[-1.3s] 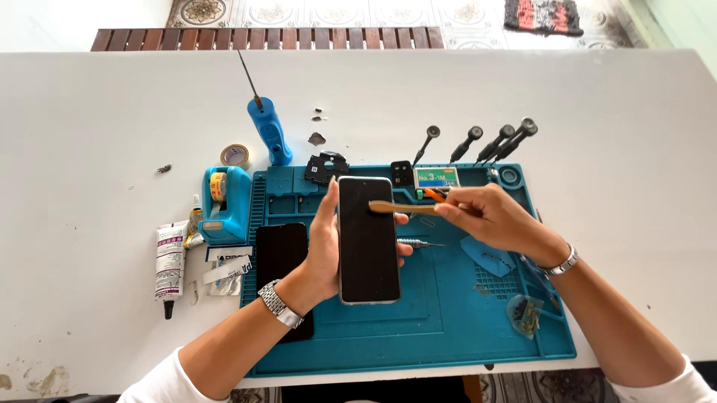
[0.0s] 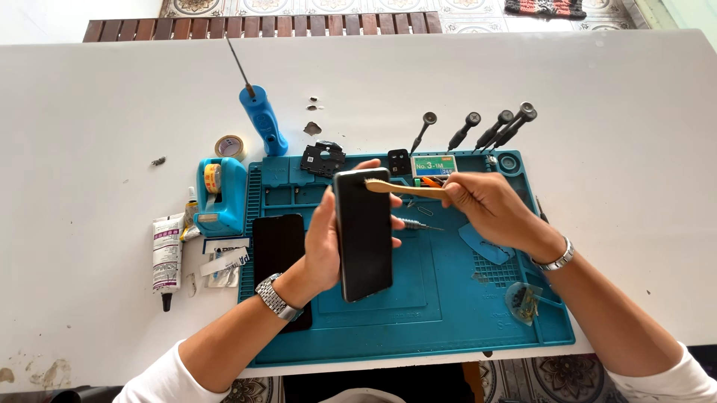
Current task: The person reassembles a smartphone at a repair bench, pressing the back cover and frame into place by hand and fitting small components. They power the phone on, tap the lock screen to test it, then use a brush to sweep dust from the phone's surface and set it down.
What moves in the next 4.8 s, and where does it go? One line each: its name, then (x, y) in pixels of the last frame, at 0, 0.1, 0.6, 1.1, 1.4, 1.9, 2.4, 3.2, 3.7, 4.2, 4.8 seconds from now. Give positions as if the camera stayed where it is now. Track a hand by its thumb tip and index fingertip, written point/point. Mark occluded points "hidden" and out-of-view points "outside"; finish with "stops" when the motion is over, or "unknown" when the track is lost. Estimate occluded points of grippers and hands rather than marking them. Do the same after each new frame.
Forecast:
smartphone with blue back: (364, 234) (360, 233) (361, 231) (365, 233) (364, 232) (364, 233) (364, 231) (368, 234) (368, 240) (368, 242) (373, 248)
wooden toothbrush: (417, 191) (426, 182) (437, 180) (408, 201) (400, 251) (411, 212) (408, 222) (410, 240) (415, 235) (420, 227) (429, 227)
left hand: (330, 191)/(376, 166) (328, 189)/(370, 162) (335, 187)/(369, 162) (323, 187)/(377, 165) (326, 184)/(378, 166) (337, 179)/(379, 168) (343, 181)/(383, 165) (370, 221)/(389, 173) (364, 246)/(388, 183) (372, 257)/(384, 182) (392, 295)/(388, 191)
right hand: (449, 187)/(452, 209) (456, 177)/(463, 212) (467, 169)/(470, 212) (428, 208)/(422, 213) (420, 247)/(421, 256) (421, 219)/(444, 233) (421, 230)/(441, 243) (424, 242)/(444, 243) (428, 233)/(445, 227) (434, 229)/(449, 224) (432, 229)/(449, 217)

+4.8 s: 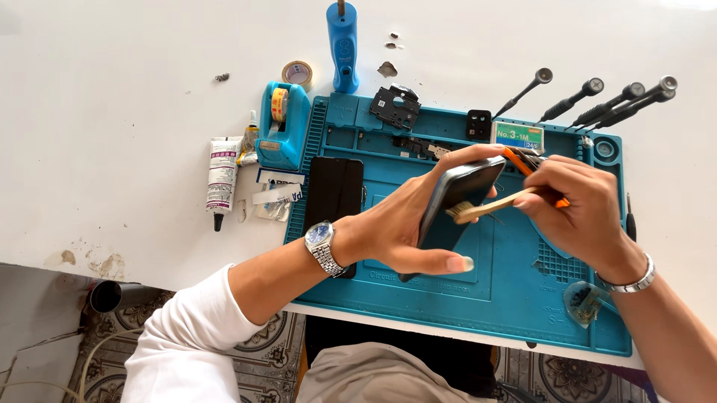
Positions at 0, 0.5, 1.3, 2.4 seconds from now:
smartphone with blue back: (450, 215) (480, 304) (451, 211) (428, 203)
wooden toothbrush: (501, 204) (496, 209) (475, 221) (457, 238)
left hand: (462, 268)/(481, 155) (480, 333)/(532, 302) (442, 202)/(476, 142) (435, 136)/(428, 138)
right hand: (505, 207)/(526, 197) (486, 225)/(503, 206) (492, 220)/(514, 204) (470, 243)/(499, 227)

